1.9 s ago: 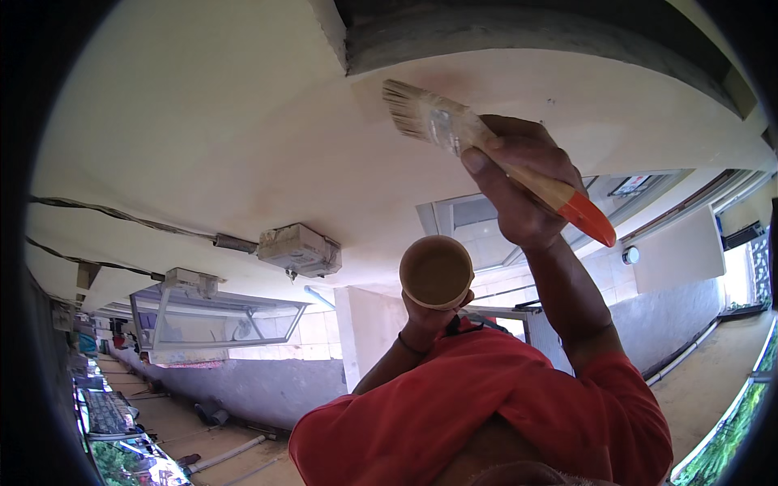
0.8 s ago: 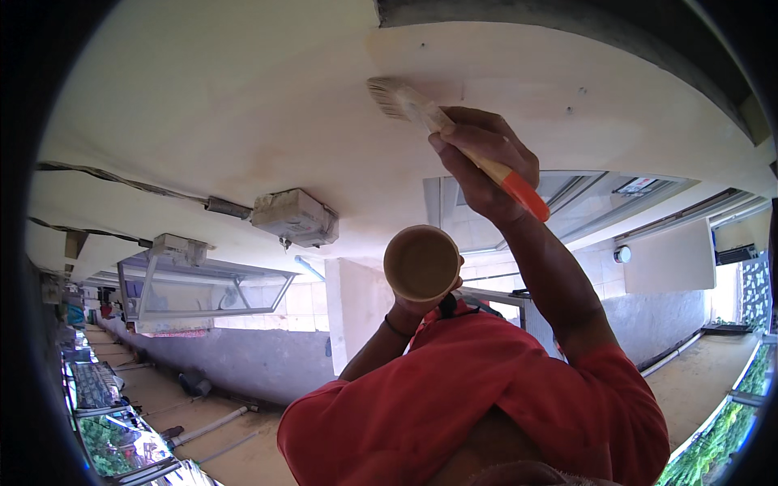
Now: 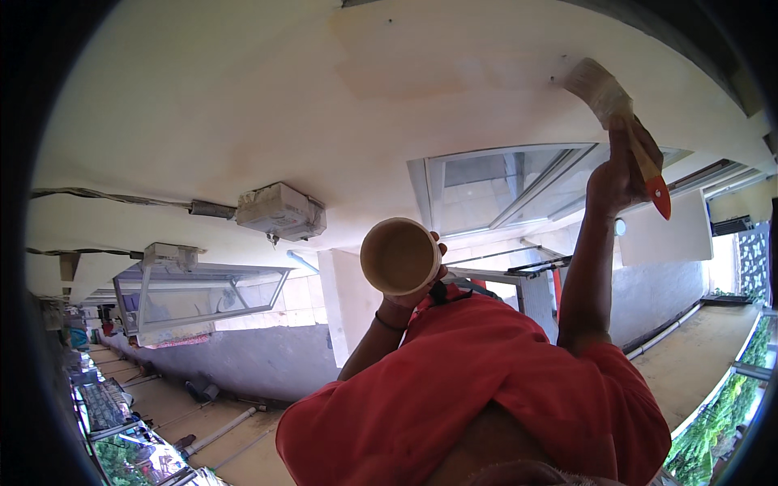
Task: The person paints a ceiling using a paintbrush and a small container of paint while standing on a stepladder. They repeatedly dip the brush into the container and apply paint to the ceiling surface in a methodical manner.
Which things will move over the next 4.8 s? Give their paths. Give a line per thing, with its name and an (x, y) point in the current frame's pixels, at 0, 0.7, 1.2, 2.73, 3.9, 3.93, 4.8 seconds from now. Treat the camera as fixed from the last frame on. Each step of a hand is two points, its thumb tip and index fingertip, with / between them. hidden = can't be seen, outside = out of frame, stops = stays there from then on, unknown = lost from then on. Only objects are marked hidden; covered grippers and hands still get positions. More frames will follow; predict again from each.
wooden paintbrush with orange handle tip: (624, 122) (563, 124) (460, 170) (502, 160) (573, 122) (548, 136) (566, 247)
small round paint container: (400, 258) (400, 263) (400, 262) (415, 248) (407, 250) (408, 249) (439, 231)
left hand: (382, 247)/(418, 227) (376, 259)/(408, 236) (393, 248)/(424, 227) (417, 235)/(449, 217) (406, 239)/(438, 222) (408, 237)/(440, 221) (445, 218)/(477, 212)
right hand: (619, 121)/(634, 125) (556, 125)/(564, 126) (445, 177)/(454, 175) (501, 160)/(510, 157) (585, 114)/(594, 107) (565, 130)/(572, 122) (563, 244)/(566, 243)

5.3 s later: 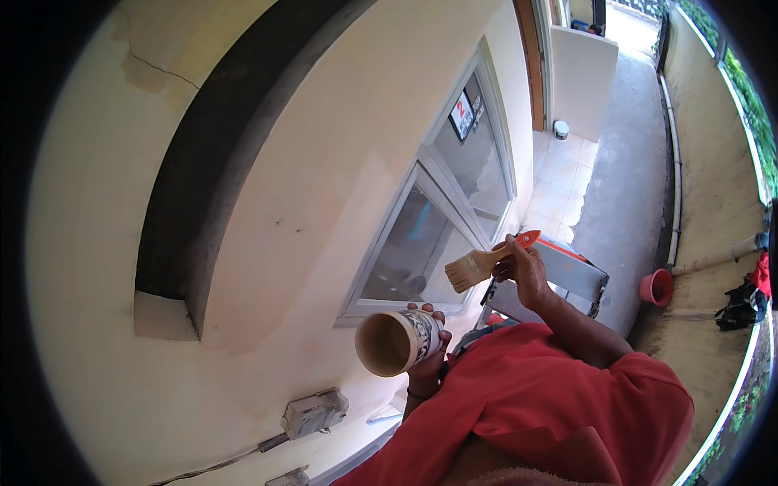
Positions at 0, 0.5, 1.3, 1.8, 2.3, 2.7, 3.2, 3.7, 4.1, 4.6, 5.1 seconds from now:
wooden paintbrush with orange handle tip: (489, 261) (505, 258) (513, 251) (517, 238) (509, 237) (471, 269) (427, 297) (425, 295) (445, 273) (464, 270) (477, 273)
small round paint container: (395, 341) (408, 338) (419, 321) (424, 313) (426, 315) (436, 304) (436, 309) (434, 310) (447, 301) (447, 302) (444, 307)
left hand: (394, 331)/(410, 306) (403, 326)/(425, 302) (404, 320)/(434, 293) (403, 318)/(433, 289) (402, 319)/(426, 292) (405, 313)/(425, 289) (397, 313)/(419, 288) (397, 314)/(416, 290) (402, 311)/(423, 287) (404, 311)/(422, 290) (402, 314)/(418, 293)
right hand: (512, 235)/(495, 253) (517, 244)/(513, 246) (523, 239)/(517, 243) (531, 225)/(524, 229) (524, 226)/(518, 224) (486, 259)/(484, 240) (419, 306)/(420, 292) (419, 308)/(421, 293) (435, 283)/(436, 270) (479, 233)/(472, 239) (512, 254)/(503, 244)

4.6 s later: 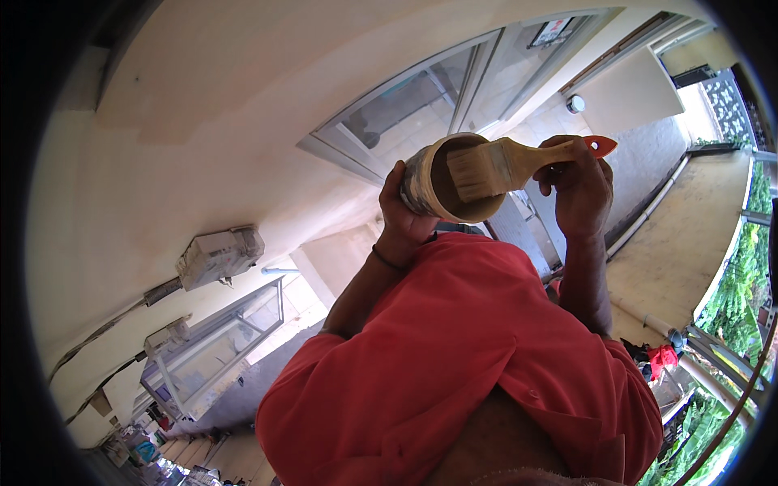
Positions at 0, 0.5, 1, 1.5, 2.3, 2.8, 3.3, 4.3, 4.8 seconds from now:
wooden paintbrush with orange handle tip: (523, 162) (522, 173) (513, 208) (491, 97) (409, 103) (536, 50) (461, 60) (473, 61) (452, 41)
small round paint container: (450, 179) (446, 182) (445, 170) (397, 177) (354, 217) (358, 221) (361, 215) (366, 213) (366, 210)
left hand: (393, 162)/(431, 149) (390, 164)/(426, 151) (391, 162)/(430, 147) (365, 176)/(405, 157) (342, 206)/(376, 174) (350, 206)/(383, 177) (353, 198)/(388, 172) (357, 193)/(393, 168) (351, 199)/(389, 171)
right hand: (570, 141)/(551, 140) (574, 183)/(567, 167) (542, 232)/(546, 211) (503, 143)/(509, 120) (418, 132)/(417, 103) (536, 64)/(532, 54) (481, 82)/(471, 67) (481, 83)/(481, 73) (461, 79)/(458, 59)

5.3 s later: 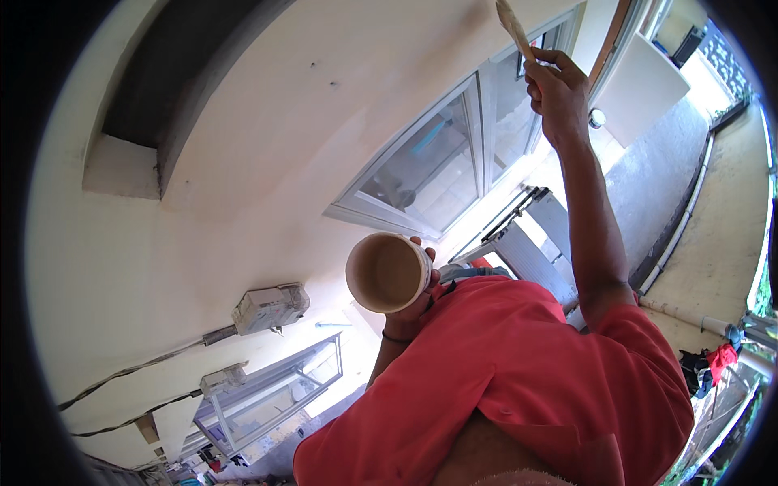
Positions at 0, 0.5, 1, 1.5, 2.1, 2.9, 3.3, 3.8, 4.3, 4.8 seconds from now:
wooden paintbrush with orange handle tip: (523, 46) (418, 114) (393, 171) (488, 97) (470, 114) (461, 107) (345, 246) (431, 145) (354, 202) (396, 167)
small round paint container: (388, 273) (385, 281) (378, 294) (374, 306) (365, 317) (366, 330) (359, 343) (362, 344) (363, 353) (366, 345)
left hand: (371, 264)/(398, 238) (367, 274)/(394, 245) (357, 280)/(388, 248) (355, 292)/(382, 256) (353, 298)/(375, 261) (354, 312)/(376, 273) (346, 325)/(367, 287) (352, 326)/(367, 293) (352, 337)/(364, 306) (352, 332)/(366, 299)
right hand: (517, 67)/(518, 57) (446, 132)/(438, 121) (413, 193)/(411, 182) (473, 120)/(483, 105) (481, 129)/(476, 120) (461, 131)/(460, 120) (360, 248)/(358, 240) (427, 164)/(433, 148) (370, 206)/(368, 200) (403, 172)/(392, 184)

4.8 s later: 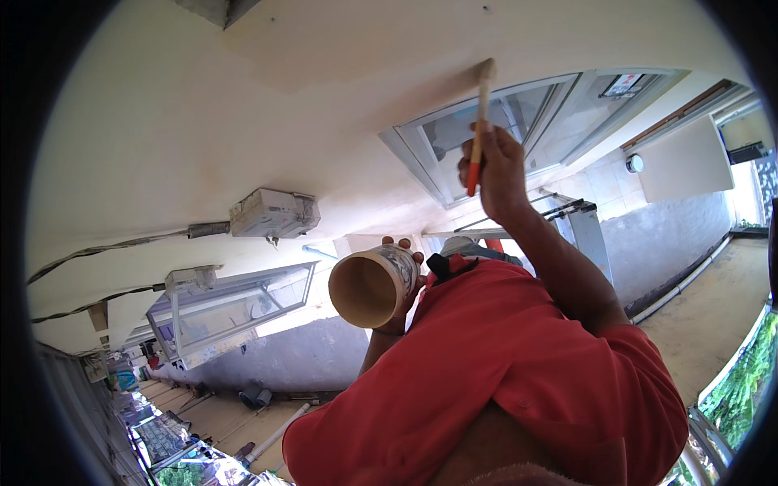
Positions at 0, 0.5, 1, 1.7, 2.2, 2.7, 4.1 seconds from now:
wooden paintbrush with orange handle tip: (481, 119) (394, 155) (480, 102) (542, 79) (351, 144) (401, 180) (339, 191)
left hand: (360, 268)/(388, 239) (364, 274)/(386, 245) (360, 268)/(390, 239) (372, 255)/(393, 231) (374, 269)/(390, 237) (356, 265)/(381, 237) (360, 274)/(383, 245)
right hand: (488, 127)/(468, 133) (403, 154)/(402, 174) (486, 104)/(468, 119) (558, 83)/(526, 84) (359, 169)/(370, 172) (397, 185)/(407, 201) (337, 187)/(359, 215)

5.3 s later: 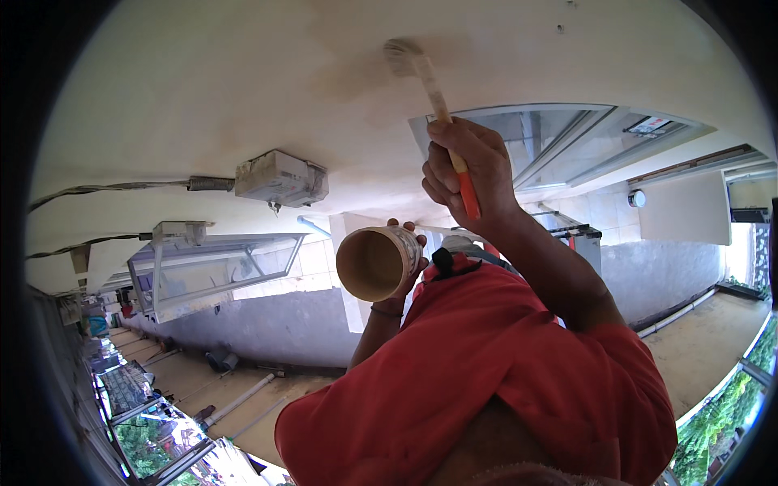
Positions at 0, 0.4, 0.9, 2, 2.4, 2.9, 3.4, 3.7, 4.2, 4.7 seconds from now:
wooden paintbrush with orange handle tip: (440, 112) (342, 169) (504, 117) (566, 219) (591, 224) (609, 218) (730, 149) (697, 58) (736, 95) (657, 195)
small round paint container: (377, 262) (368, 265) (370, 260) (413, 198) (434, 197) (434, 203) (419, 212) (416, 210) (424, 205) (434, 197)
left hand: (364, 244)/(391, 220) (362, 252)/(383, 228) (365, 245)/(387, 223) (421, 186)/(453, 173) (443, 182)/(476, 176) (443, 187)/(473, 179) (421, 195)/(455, 181) (418, 196)/(450, 180) (429, 192)/(461, 175) (434, 179)/(469, 170)
right hand: (430, 120)/(436, 147) (335, 174)/(349, 191) (514, 121)/(504, 138) (555, 255)/(552, 209) (607, 235)/(591, 216) (639, 237)/(618, 218) (726, 145)/(733, 151) (686, 58)/(697, 58) (719, 80)/(725, 80) (646, 189)/(655, 190)

